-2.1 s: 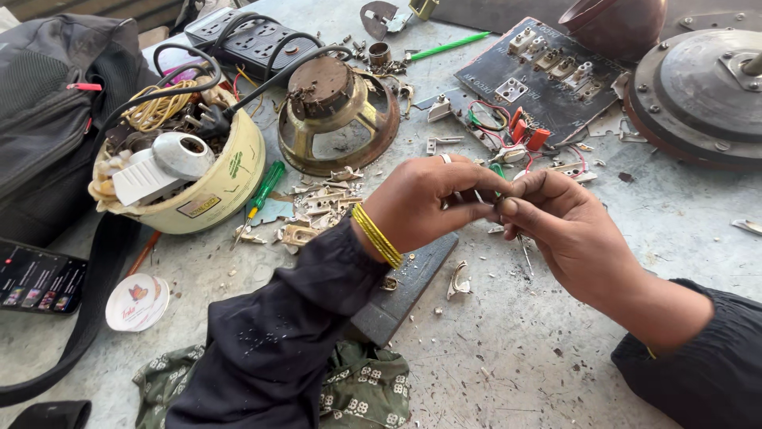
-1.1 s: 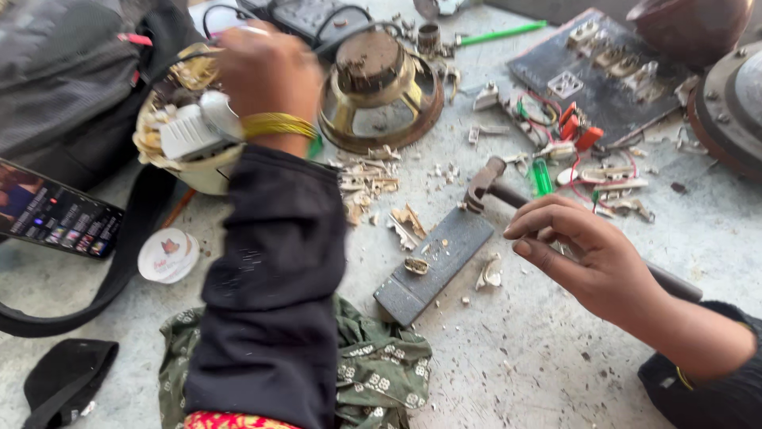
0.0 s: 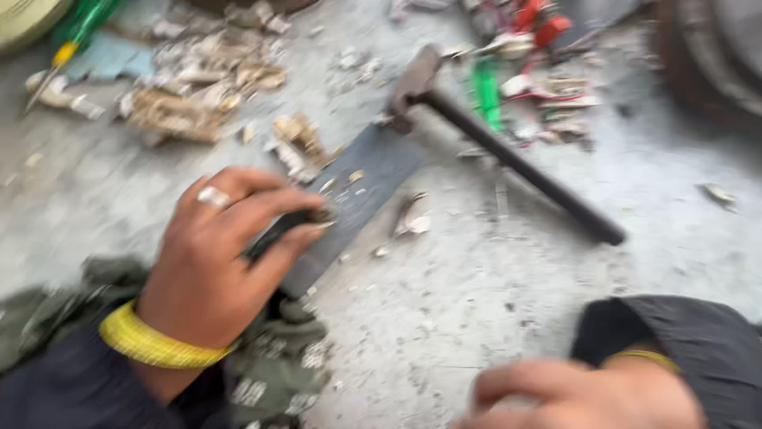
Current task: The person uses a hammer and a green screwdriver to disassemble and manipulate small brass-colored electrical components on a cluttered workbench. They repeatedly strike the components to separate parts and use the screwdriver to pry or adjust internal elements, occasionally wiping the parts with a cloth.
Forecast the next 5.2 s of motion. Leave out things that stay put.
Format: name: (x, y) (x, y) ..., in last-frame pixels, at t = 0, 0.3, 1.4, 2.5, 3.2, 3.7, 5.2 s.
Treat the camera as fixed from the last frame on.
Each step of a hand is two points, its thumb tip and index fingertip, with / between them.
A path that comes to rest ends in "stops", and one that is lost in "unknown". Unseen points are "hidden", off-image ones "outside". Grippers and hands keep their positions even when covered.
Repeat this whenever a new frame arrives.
green-handled screwdriver: (491, 119) (491, 119) (574, 98) (467, 219) (364, 255) (402, 259) (452, 167)
small brass electrical component: (317, 217) (332, 238) (351, 237) (352, 244) (350, 243) (352, 246) (339, 215)
left hand: (315, 237)/(315, 203) (322, 264)/(322, 229) (347, 264)/(348, 233) (347, 276)/(347, 241) (344, 273)/(344, 244) (347, 273)/(344, 245) (347, 244)/(341, 218)
right hand: (507, 415)/(473, 393) (481, 222)/(497, 183) (603, 86)/(632, 63) (517, 215)/(534, 144) (368, 272)/(331, 186) (430, 288)/(411, 179) (469, 157)/(470, 137)

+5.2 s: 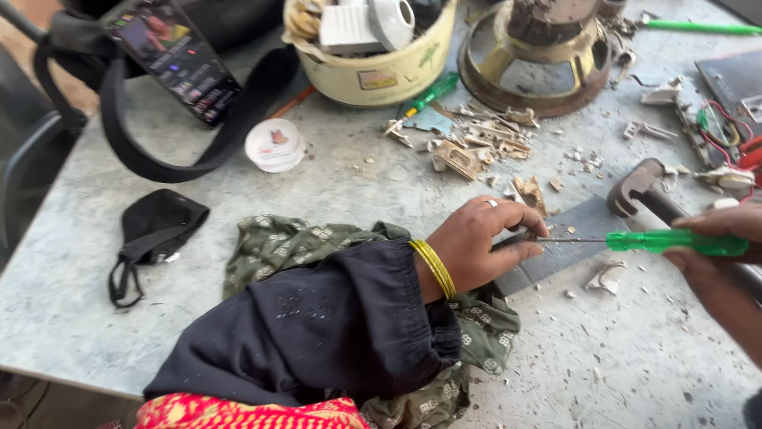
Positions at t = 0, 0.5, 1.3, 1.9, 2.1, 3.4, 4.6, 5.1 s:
green-handled screwdriver: (637, 241) (600, 276) (637, 272) (624, 272) (625, 270) (661, 262) (610, 278) (616, 260)
small brass electrical component: (532, 237) (524, 217) (528, 210) (526, 214) (526, 215) (532, 225) (528, 221) (524, 221)
left hand: (540, 255)/(539, 237) (521, 234)/(540, 207) (523, 221)/(539, 201) (522, 230)/(535, 206) (523, 229)/(536, 206) (522, 234)/(539, 212) (521, 237)/(538, 214) (519, 235)/(532, 213)
right hand: (660, 235)/(665, 219) (611, 293)/(600, 262) (640, 294)/(626, 255) (630, 289)/(611, 257) (627, 286)/(610, 255) (656, 269)/(670, 245) (614, 294)/(592, 265) (621, 292)/(607, 254)

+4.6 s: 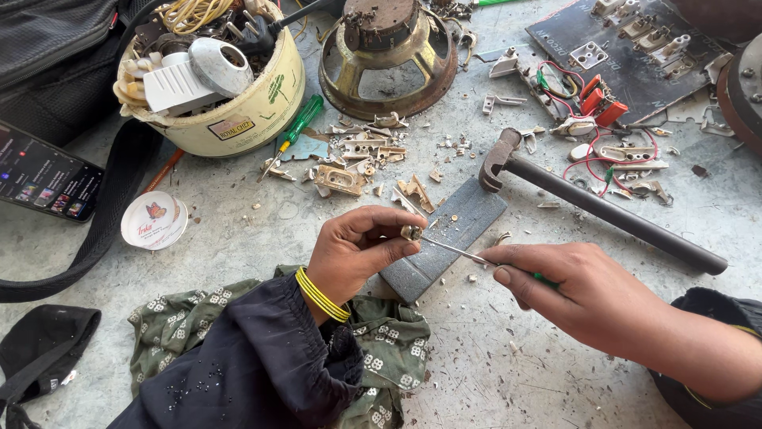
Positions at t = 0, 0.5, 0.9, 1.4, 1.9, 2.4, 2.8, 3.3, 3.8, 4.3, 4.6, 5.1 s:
green-handled screwdriver: (494, 263) (491, 247) (506, 241) (505, 316) (506, 314) (509, 315) (511, 318) (517, 308) (486, 206) (257, 44) (413, 161) (466, 200)
small brass electrical component: (411, 232) (409, 233) (414, 240) (460, 280) (460, 287) (457, 282) (458, 279) (460, 277) (431, 272) (376, 230) (375, 210) (417, 217)
left hand: (410, 250)/(417, 222) (408, 248)/(413, 222) (413, 255)/(419, 229) (448, 293)/(461, 267) (453, 305)/(460, 278) (447, 295)/(457, 270) (446, 291)/(456, 266) (455, 291)/(465, 269) (427, 278)/(437, 262) (367, 226)/(379, 212) (373, 221)/(383, 196) (415, 232)/(417, 206)
right hand: (499, 280)/(479, 255) (504, 275)/(482, 244) (519, 263)/(500, 232) (486, 299)/(487, 275) (481, 308)/(479, 281) (480, 306)/(480, 281) (485, 311)/(482, 288) (484, 302)/(481, 283) (468, 214)/(464, 192) (243, 64)/(249, 31) (388, 182)/(392, 164) (436, 223)/(441, 211)

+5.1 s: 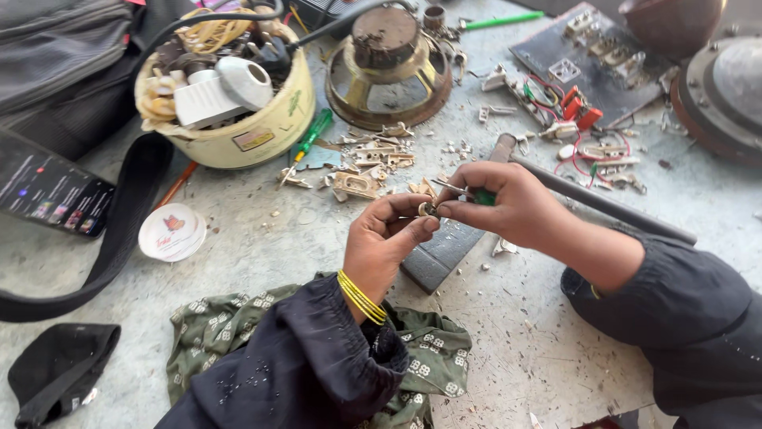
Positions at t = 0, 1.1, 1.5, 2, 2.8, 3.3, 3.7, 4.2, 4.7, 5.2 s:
green-handled screwdriver: (472, 194) (444, 106) (423, 27) (423, 197) (496, 218) (542, 230) (534, 227) (461, 56) (425, 29) (424, 23)
small brass electrical component: (429, 211) (419, 208) (415, 208) (427, 215) (448, 227) (492, 230) (483, 227) (440, 121) (406, 36) (424, 124)
left hand: (430, 224)/(429, 201) (408, 206)/(416, 202) (406, 204)/(414, 199) (390, 202)/(397, 195) (433, 228)/(440, 213) (431, 240)/(447, 190) (437, 227)/(445, 198) (451, 247)/(460, 214) (441, 243)/(448, 214) (436, 235)/(437, 203)
right hand: (447, 216)/(448, 206) (440, 120)/(448, 108) (411, 36)/(420, 21) (406, 218)/(396, 188) (463, 238)/(461, 222) (509, 242)/(506, 227) (497, 236)/(496, 222) (442, 70)/(450, 52) (413, 39)/(413, 30) (408, 32)/(413, 21)

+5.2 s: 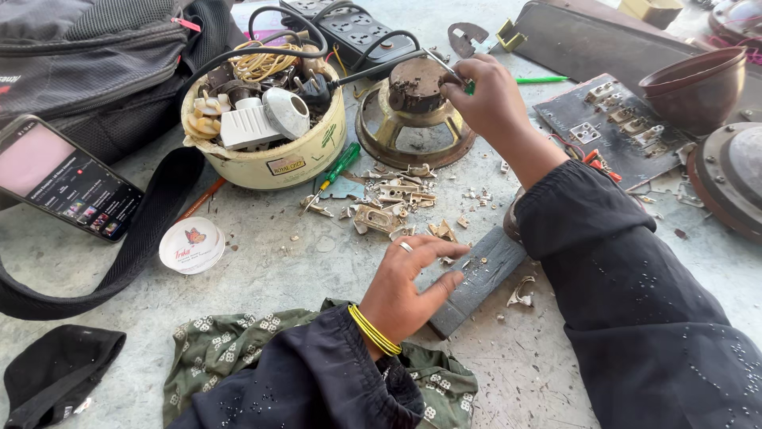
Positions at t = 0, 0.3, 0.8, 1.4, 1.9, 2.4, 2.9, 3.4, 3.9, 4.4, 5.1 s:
green-handled screwdriver: (461, 81) (498, 228) (495, 306) (477, 95) (473, 98) (506, 202) (524, 304) (491, 291) (492, 289) (490, 288) (490, 280)
small brass electrical component: (453, 173) (461, 234) (459, 280) (452, 103) (451, 96) (468, 185) (493, 312) (471, 271) (465, 271) (461, 272) hidden
left hand: (459, 281)/(463, 250) (454, 270)/(452, 234) (459, 281)/(463, 266) (447, 259)/(449, 240) (444, 257)/(448, 240) (449, 263)/(445, 223) (487, 321)/(494, 301) (457, 284)/(464, 261) (452, 282)/(457, 260) (450, 281)/(454, 267) (423, 177)/(422, 169)
right hand: (445, 87)/(451, 78) (469, 241)/(471, 223) (493, 301)/(470, 278) (454, 108)/(458, 100) (457, 102)/(461, 97) (482, 213)/(475, 210) (505, 315)/(490, 306) (512, 329)/(484, 273) (514, 326)/(486, 266) (511, 328)/(483, 266) (516, 314)/(490, 265)

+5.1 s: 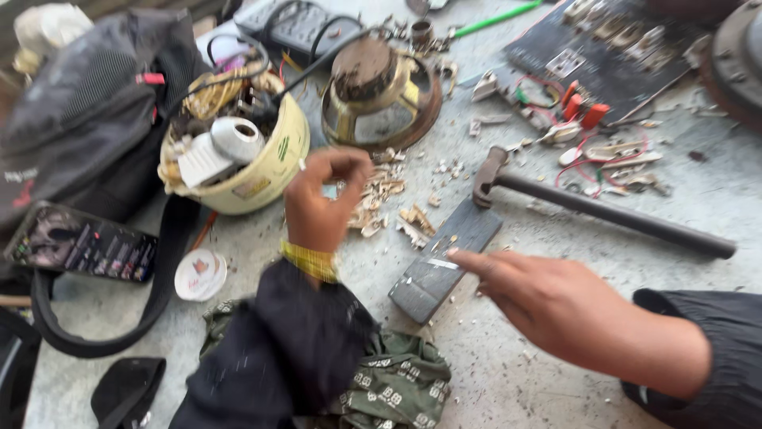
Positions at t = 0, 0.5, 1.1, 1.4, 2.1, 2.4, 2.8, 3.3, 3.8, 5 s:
green-handled screwdriver: (455, 266) (445, 275) (470, 278) (468, 277) (455, 281) stops
left hand: (364, 171)/(361, 163) (352, 67)/(348, 56) (373, 74)/(368, 63) (377, 78)/(372, 65) (375, 81)/(371, 68) (376, 84)/(374, 77) (371, 92)/(366, 78) (376, 99)/(372, 82) (375, 104)/(369, 92) (374, 99)/(372, 69)
right hand: (488, 297)/(452, 249) (493, 311)/(453, 265) (499, 310)/(463, 260) (500, 313)/(463, 262) (489, 313)/(447, 261) (489, 311)/(449, 261) (489, 309)/(455, 263) (487, 308)/(450, 263) stops

